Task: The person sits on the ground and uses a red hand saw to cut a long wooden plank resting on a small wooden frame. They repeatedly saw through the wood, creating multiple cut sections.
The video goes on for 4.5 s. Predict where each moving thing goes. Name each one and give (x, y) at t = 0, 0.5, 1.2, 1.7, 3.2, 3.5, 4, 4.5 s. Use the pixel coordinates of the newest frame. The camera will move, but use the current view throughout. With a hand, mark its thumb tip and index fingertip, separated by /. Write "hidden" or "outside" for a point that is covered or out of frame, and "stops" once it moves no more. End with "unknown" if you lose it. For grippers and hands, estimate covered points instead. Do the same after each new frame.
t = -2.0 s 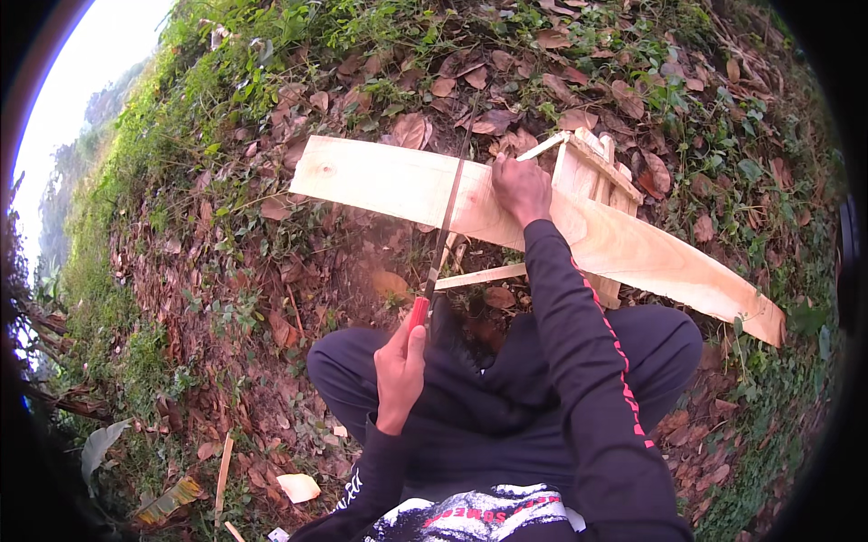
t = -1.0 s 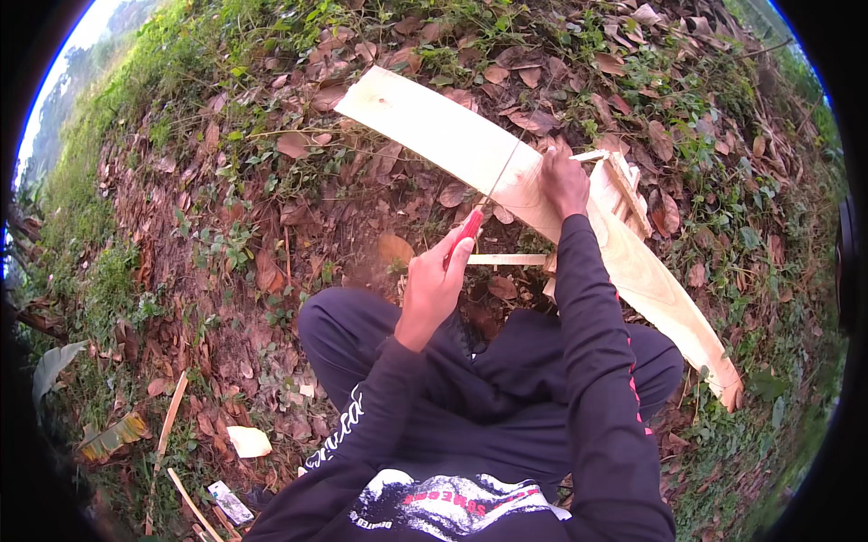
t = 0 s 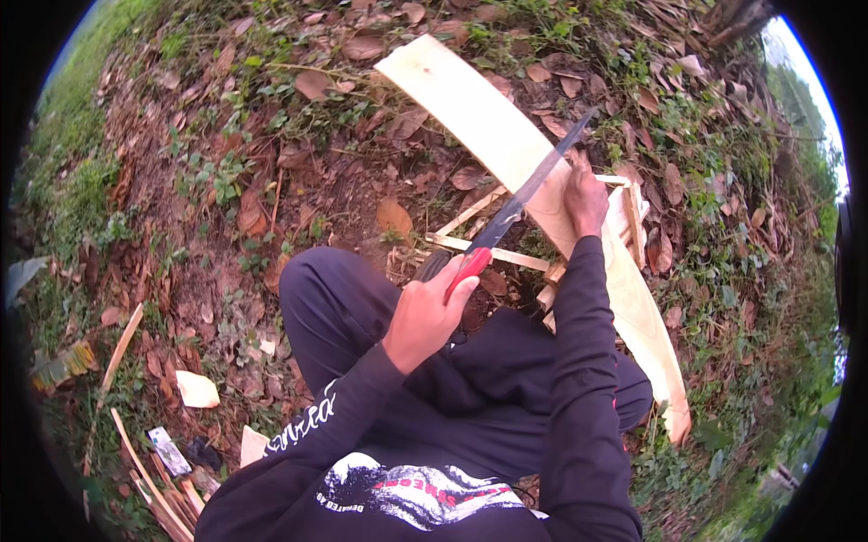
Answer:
red-handled hand saw: (502, 220) (415, 157) (362, 142) (355, 139) (345, 128) (342, 132) (343, 144) (311, 139)
long pale wooden plank: (570, 221) (571, 205) (616, 195) (612, 195) (636, 202) (614, 225) (588, 213) (583, 206)
left hand: (475, 279)/(466, 255) (379, 220)/(395, 191) (319, 215)/(337, 170) (317, 215)/(335, 167) (305, 213)/(327, 164) (298, 214)/(324, 162) (295, 217)/(302, 224) (291, 205)/(283, 233)
right hand: (579, 166)/(577, 180) (543, 212)/(579, 174) (622, 211)/(607, 172) (620, 208)/(602, 172) (647, 175)/(650, 163) (631, 194)/(626, 184) (567, 196)/(581, 169) (562, 197)/(582, 170)

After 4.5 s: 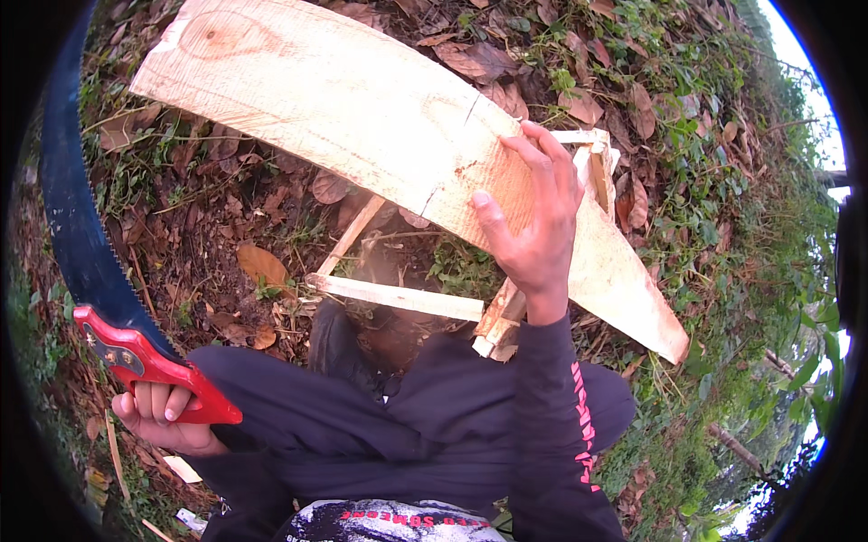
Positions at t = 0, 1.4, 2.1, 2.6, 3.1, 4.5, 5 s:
red-handled hand saw: (98, 278) (143, 279) (371, 338) (409, 327) (450, 283) (459, 311) (462, 272)
long pale wooden plank: (522, 210) (551, 222) (555, 221) (553, 221) (552, 225) stops
left hand: (123, 391)/(139, 418) (203, 478)/(142, 357) (329, 487)/(297, 421) (341, 481)/(326, 414) (365, 430)/(363, 351) (366, 456)/(363, 368) (381, 399)/(386, 302)
right hand: (482, 198)/(512, 144) (507, 168)/(528, 130) (509, 115)/(506, 124) (514, 103)/(501, 120) (516, 98)/(501, 117) (504, 99)/(489, 120) (507, 100)/(491, 124)

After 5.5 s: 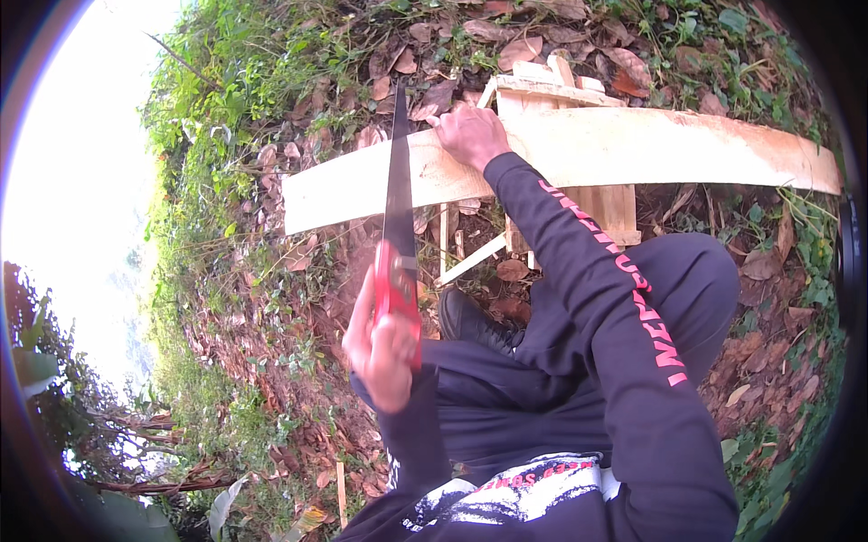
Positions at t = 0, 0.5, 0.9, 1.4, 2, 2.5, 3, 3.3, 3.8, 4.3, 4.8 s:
red-handled hand saw: (399, 228) (390, 170) (398, 175) (396, 179) (385, 197) (380, 212) (391, 189) (384, 180) (377, 192) (371, 187) (375, 149)
long pale wooden plank: (563, 146) (577, 144) (571, 144) (565, 147) (555, 147) (552, 145) (555, 145) (549, 144) stops
left hand: (384, 316)/(371, 271) (380, 231)/(357, 196) (422, 252)/(407, 244) (399, 254)/(392, 250) (382, 286)/(383, 284) (371, 293)/(375, 296) (391, 252)/(399, 258) (384, 237)/(395, 248) (381, 253)/(388, 262) (379, 242)/(386, 262) (386, 185)/(388, 202)
right hand: (438, 124)/(450, 133) (440, 112)/(448, 105) (585, 97)/(606, 98) (586, 98)/(604, 107) (580, 96)/(591, 112) (582, 97)/(595, 114) (585, 100)/(597, 115) (579, 96)/(591, 113) (580, 95)/(591, 110) (575, 93)/(587, 107) (572, 92)/(581, 105)

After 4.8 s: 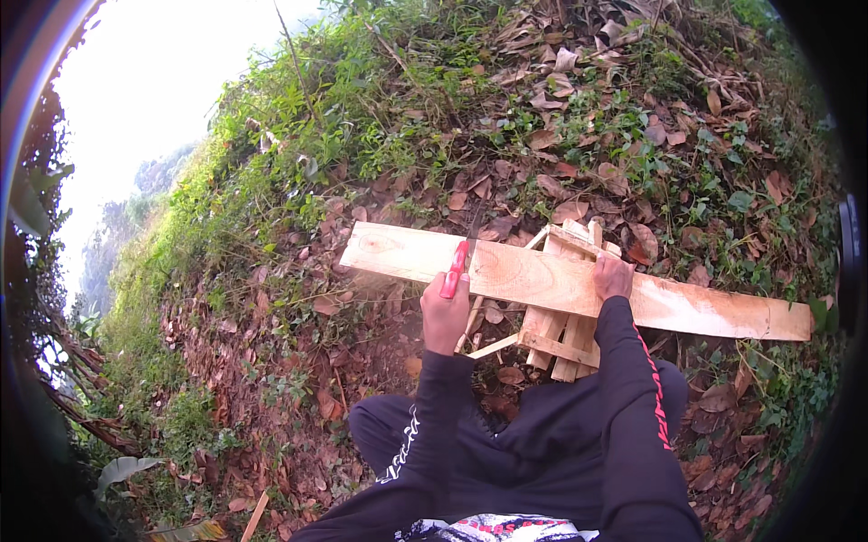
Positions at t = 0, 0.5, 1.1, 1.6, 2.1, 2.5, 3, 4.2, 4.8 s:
red-handled hand saw: (465, 248) (462, 253) (464, 253) (441, 297) (399, 329) (424, 355) (431, 364) (437, 341) (439, 314)
long pale wooden plank: (570, 285) (566, 282) (567, 280) (571, 296) (571, 286) (569, 323) (556, 334) (550, 350) (547, 349)
left hand: (463, 275)/(457, 288) (458, 280)/(453, 289) (457, 282)/(451, 294) (424, 333)/(420, 345) (376, 384)/(379, 394) (415, 406)/(413, 414) (424, 421)/(418, 438) (432, 388)/(434, 401) (439, 361)/(440, 371)
right hand: (600, 254)/(603, 265) (593, 258)/(598, 271) (591, 254)/(595, 267) (595, 263)/(601, 273) (612, 244)/(621, 263) (588, 288)/(596, 290) (485, 278)/(499, 298) (476, 294)/(489, 317) (477, 294)/(489, 315)

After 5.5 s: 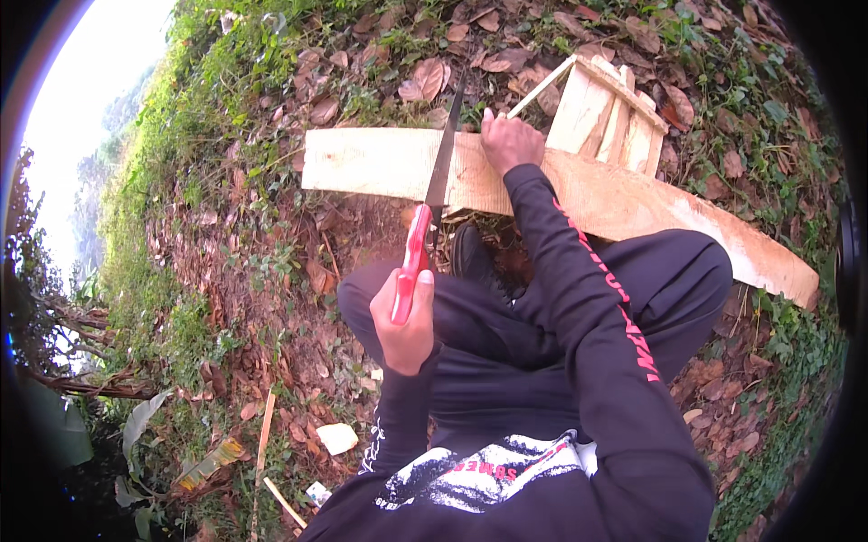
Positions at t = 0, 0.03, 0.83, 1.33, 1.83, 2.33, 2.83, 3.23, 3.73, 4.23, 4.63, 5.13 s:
red-handled hand saw: (433, 201) (433, 207) (442, 176) (439, 149) (443, 133) (446, 134) (432, 112) (429, 82) (449, 84) (438, 118) (415, 195) (405, 183)
long pale wooden plank: (570, 194) (571, 193) (568, 208) (570, 193) (570, 201) (570, 196) (563, 184) (558, 166) (527, 185) (534, 177) stops
left hand: (424, 278)/(428, 289) (423, 284)/(427, 294) (452, 228)/(454, 232) (432, 202)/(435, 208) (437, 191)/(441, 196) (444, 187)/(446, 194) (438, 113)/(439, 136) (434, 38)/(433, 74) (456, 44)/(459, 71) (444, 187)/(447, 186) (407, 270)/(418, 274) (380, 257)/(396, 262)
right hand: (489, 116)/(500, 142) (489, 117)/(501, 142) (484, 123)/(496, 147) (477, 121)/(489, 152) (479, 121)/(491, 154) (483, 120)/(496, 146) (495, 106)/(513, 133) (499, 88)/(519, 114) (512, 109)/(527, 120) (531, 80)/(547, 105) (530, 101)/(544, 117) (611, 187)/(621, 160)

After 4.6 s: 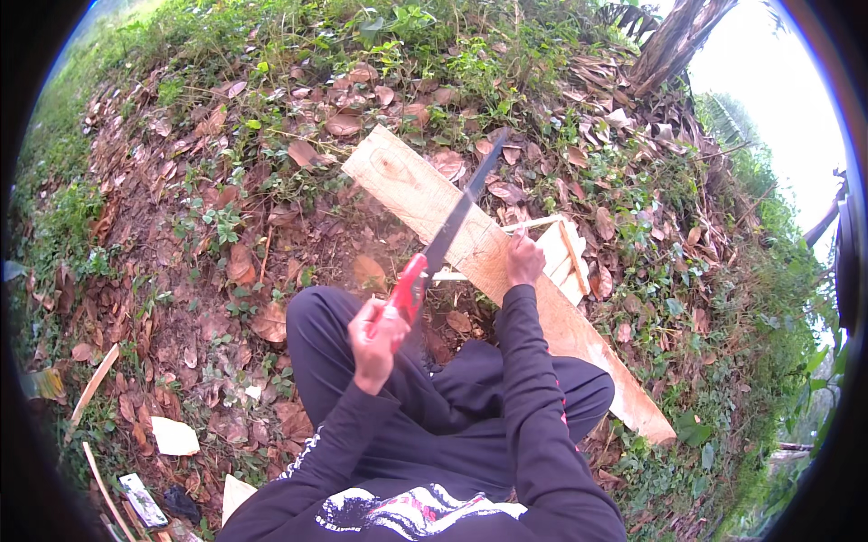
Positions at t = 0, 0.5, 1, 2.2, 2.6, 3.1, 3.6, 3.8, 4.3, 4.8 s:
red-handled hand saw: (434, 251) (427, 236) (422, 239) (371, 237) (398, 249) (452, 270) (458, 271) (459, 281) (436, 277) (466, 256)
long pale wooden plank: (513, 280) (513, 281) (511, 279) (561, 350) (561, 350) (532, 300) stops
left hand: (392, 305)/(396, 313) (374, 282)/(379, 293) (374, 275)/(376, 286) (352, 304)/(348, 322) (357, 316)/(363, 319) (409, 330)/(406, 326) (420, 331)/(412, 332) (420, 344)/(411, 344) (381, 320)/(383, 337) (425, 292)/(419, 311)
right hand: (519, 229)/(516, 244) (543, 313)/(558, 298) (523, 307)/(548, 292) (591, 462)/(590, 456) (612, 324)/(610, 312) (505, 242)/(512, 253) (499, 224)/(500, 248) (503, 221)/(500, 252) (506, 227)/(502, 246) (505, 228)/(503, 245)

